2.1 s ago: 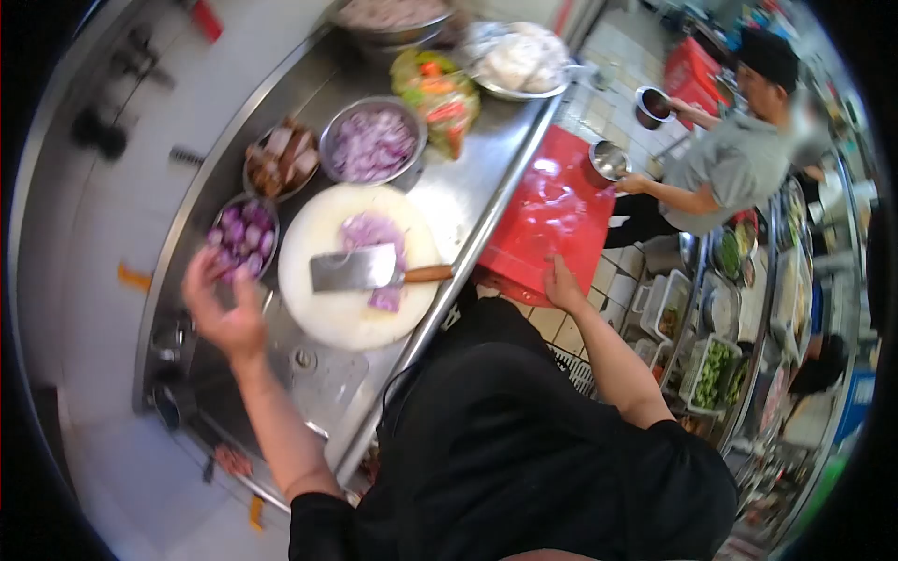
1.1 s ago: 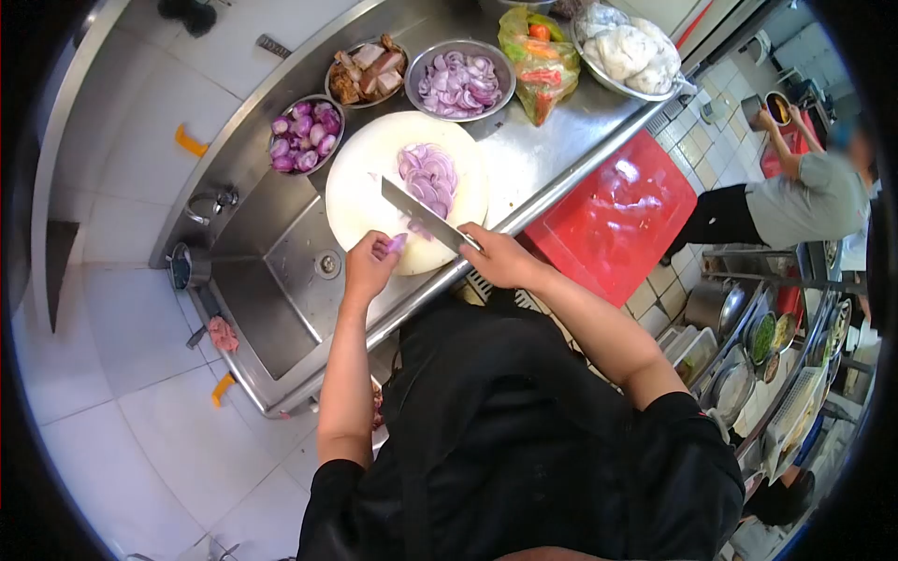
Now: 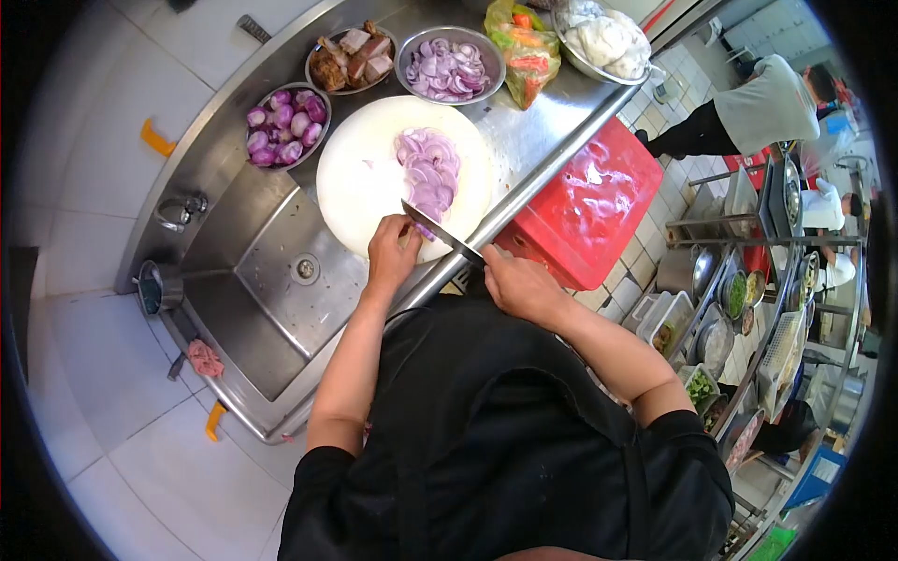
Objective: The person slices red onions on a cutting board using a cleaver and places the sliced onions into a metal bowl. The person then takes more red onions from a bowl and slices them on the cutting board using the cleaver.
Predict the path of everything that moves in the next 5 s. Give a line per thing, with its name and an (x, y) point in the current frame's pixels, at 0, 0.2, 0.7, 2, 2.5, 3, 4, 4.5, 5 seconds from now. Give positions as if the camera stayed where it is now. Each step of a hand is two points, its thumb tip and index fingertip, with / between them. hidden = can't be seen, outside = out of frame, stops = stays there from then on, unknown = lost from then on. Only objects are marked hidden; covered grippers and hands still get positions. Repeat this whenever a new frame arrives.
steel cleaver with wooden handle: (441, 231) (435, 230) (429, 227) (431, 232) (420, 225) (430, 193) (539, 239) (580, 307) (558, 296)
heap of red onion slices: (428, 167) (428, 167) (428, 167) (428, 167) (428, 167) (428, 167) (428, 172) (426, 181) (443, 192)
left hand: (415, 226)/(410, 218) (415, 225)/(410, 218) (414, 226)/(409, 219) (414, 225)/(410, 218) (413, 225)/(410, 217) (429, 221)/(418, 202) (426, 140)/(413, 107) (436, 179)/(445, 151) (430, 222)/(468, 161)
right hand: (491, 267)/(492, 255) (485, 267)/(486, 257) (481, 265)/(484, 257) (476, 265)/(483, 256) (465, 255)/(469, 248) (468, 226)/(473, 216) (537, 283)/(542, 266) (541, 326)/(544, 320) (529, 303)/(536, 293)

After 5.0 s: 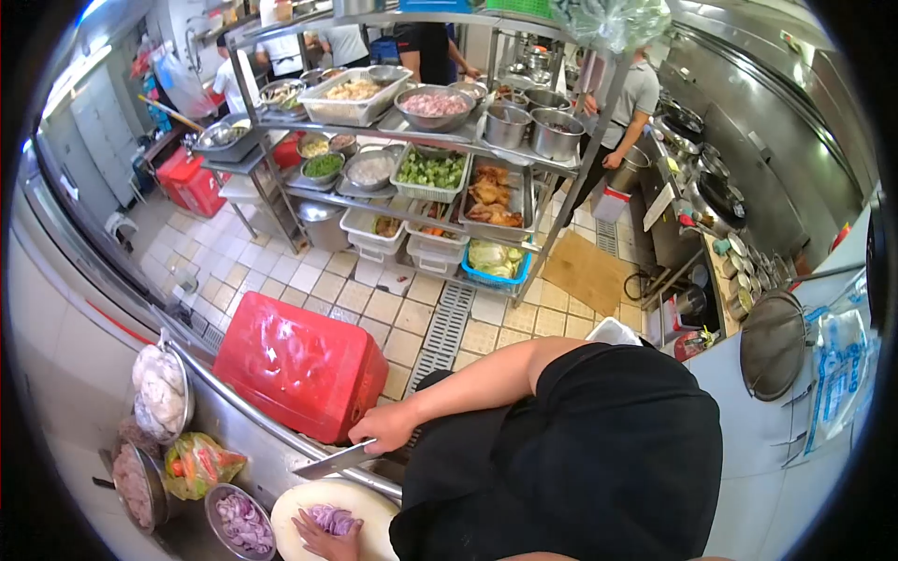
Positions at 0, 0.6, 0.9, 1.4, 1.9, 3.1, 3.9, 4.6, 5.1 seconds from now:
steel cleaver with wooden handle: (340, 460) (352, 462) (357, 458) (346, 461) (307, 439) (295, 386) (321, 507) (340, 487) (349, 494)
heap of red onion slices: (331, 520) (337, 520) (339, 521) (342, 527) (340, 528) (333, 533) (344, 537) (353, 524) (358, 521)
left hand: (359, 520)/(299, 510) (352, 517)/(314, 507) (349, 517)/(323, 511) (351, 527)/(329, 517) (341, 524)/(321, 516) (284, 524)/(270, 521) (329, 555)/(311, 559) (338, 533)/(323, 542) (351, 521)/(330, 542)
right hand: (370, 448)/(363, 442) (380, 450)/(373, 444) (385, 446)/(379, 440) (372, 446)/(366, 442) (330, 424)/(325, 422) (312, 376)/(310, 378) (335, 483)/(323, 483) (353, 470)/(352, 472) (360, 478)/(360, 480)

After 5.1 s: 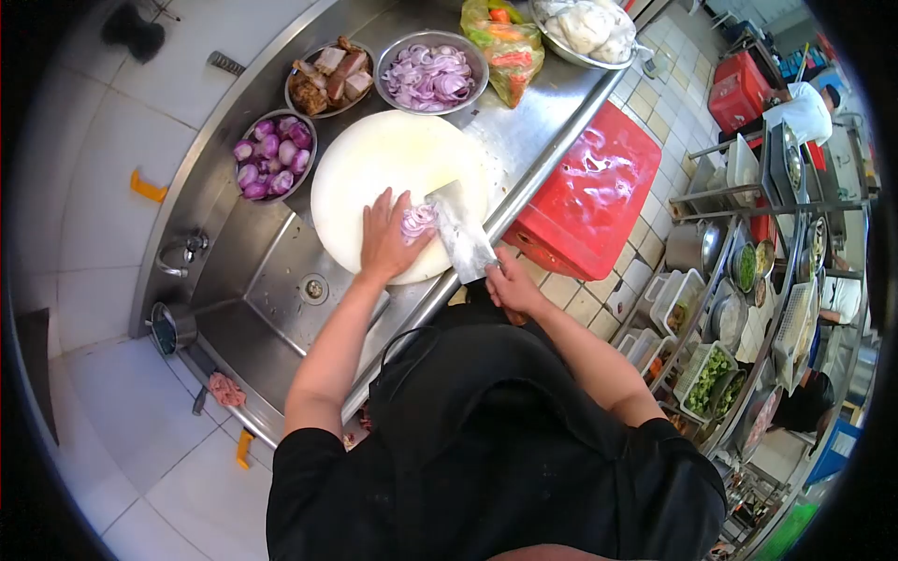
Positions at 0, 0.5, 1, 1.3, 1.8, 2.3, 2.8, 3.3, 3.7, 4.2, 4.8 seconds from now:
steel cleaver with wooden handle: (466, 238) (420, 244) (487, 116) (541, 134) (513, 210) (480, 246) (478, 237) (487, 250) (496, 262) (473, 235) (442, 238)
heap of red onion slices: (418, 222) (386, 211) (435, 62) (429, 75) stops
small peeled red onion: hidden hidden hidden hidden hidden (260, 188) (425, 232) stops
left hand: (431, 230)/(404, 189) (399, 200)/(377, 190) (440, 56)/(432, 51) (413, 44)/(415, 38) (241, 166)/(228, 176) (271, 185)/(250, 183) (425, 237)/(410, 214) (259, 185)/(253, 188) (248, 215)/(244, 222) (259, 269)/(236, 266) (270, 265)/(258, 258)
right hand: (486, 262)/(481, 258) (439, 258)/(438, 252) (499, 143)/(499, 137) (554, 166)/(552, 161) (537, 241)/(532, 237) (498, 280)/(496, 274) (499, 266)/(497, 260) (509, 283)/(510, 273) (521, 293)/(520, 284) (506, 275)/(509, 260) (490, 278)/(489, 265)

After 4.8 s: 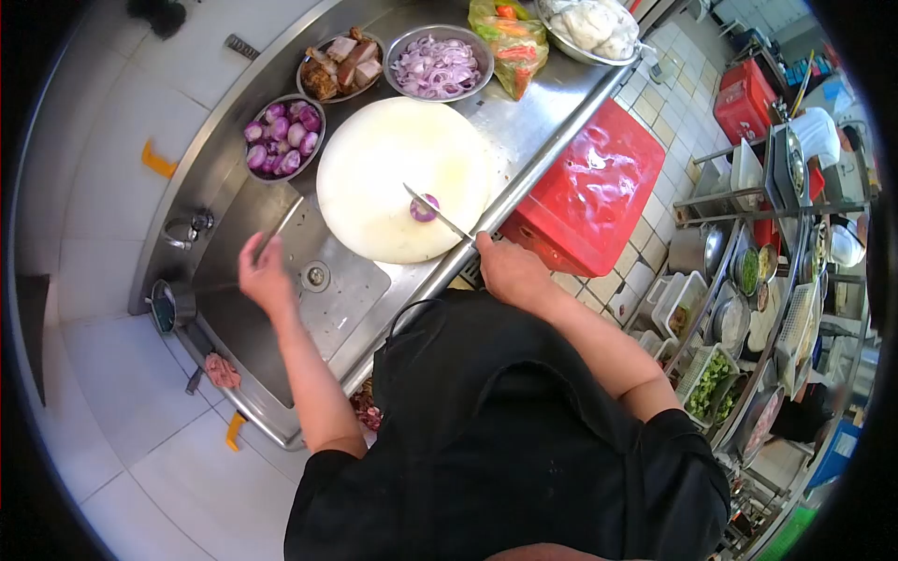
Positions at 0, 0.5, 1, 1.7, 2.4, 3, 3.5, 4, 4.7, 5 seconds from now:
steel cleaver with wooden handle: (443, 216) (440, 218) (452, 214) (496, 218) (511, 221) (509, 213) (496, 202) (463, 201) (452, 199) (454, 204)
small peeled red onion: (424, 208) (424, 208) (424, 208) (425, 207) (432, 186) (432, 186) (432, 186) (444, 208) stops
red onion half: hidden hidden hidden hidden (384, 192) (413, 177) (404, 203) (385, 202) stops
left hand: (273, 237)/(261, 230) (263, 288)/(245, 275) (265, 284)/(243, 271) (428, 213)/(420, 186) (395, 205)/(395, 169) (442, 174)/(432, 170) (411, 208)/(418, 175) (439, 210)/(439, 196) stops
right hand: (490, 257)/(489, 244) (485, 255)/(479, 239) (491, 257)/(491, 242) (518, 265)/(517, 250) (527, 260)/(526, 251) (532, 250)/(532, 244) (520, 234)/(524, 228) (499, 237)/(496, 221) (501, 243)/(498, 231) (500, 244)/(499, 233)

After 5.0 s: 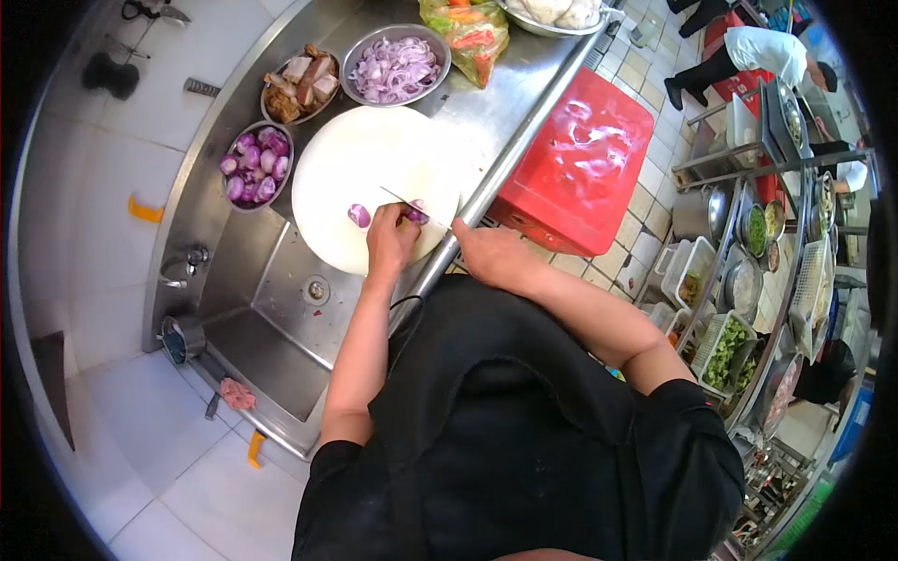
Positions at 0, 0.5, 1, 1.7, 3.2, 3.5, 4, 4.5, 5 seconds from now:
red onion half: (359, 215) (359, 215) (359, 215) (359, 215) (359, 215) (359, 215) (404, 222) stops
left hand: (414, 221)/(408, 209) (415, 219)/(406, 207) (417, 218)/(407, 205) (408, 218)/(402, 214) (403, 221)/(401, 216) (355, 212)/(347, 194) (402, 230)/(394, 208) stops

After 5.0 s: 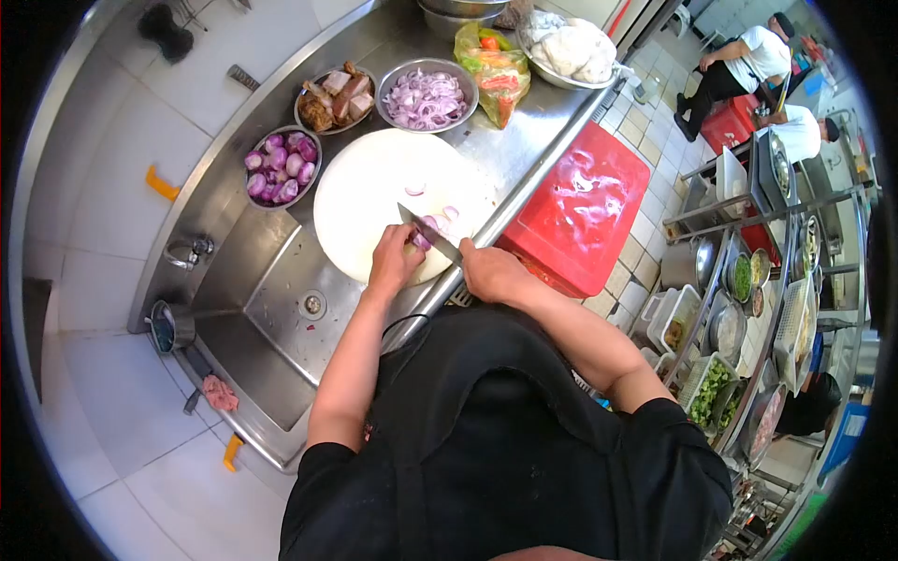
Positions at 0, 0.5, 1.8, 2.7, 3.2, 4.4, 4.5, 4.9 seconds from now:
steel cleaver with wooden handle: (434, 236) (433, 237) (432, 243) (433, 241) (421, 241) (482, 243) (495, 238) (484, 233)
left hand: (422, 244)/(414, 224) (421, 246)/(412, 227) (415, 246)/(414, 241) (416, 246)/(415, 240) (417, 246)/(415, 237) (432, 200)/(399, 170) (436, 207)/(411, 173) (459, 229)/(437, 194)
right hand: (472, 261)/(472, 251) (472, 264)/(473, 256) (478, 273)/(478, 262) (476, 266)/(479, 258) (465, 263)/(465, 255) (524, 264)/(526, 245) (537, 264)/(540, 248) (506, 255)/(509, 256)

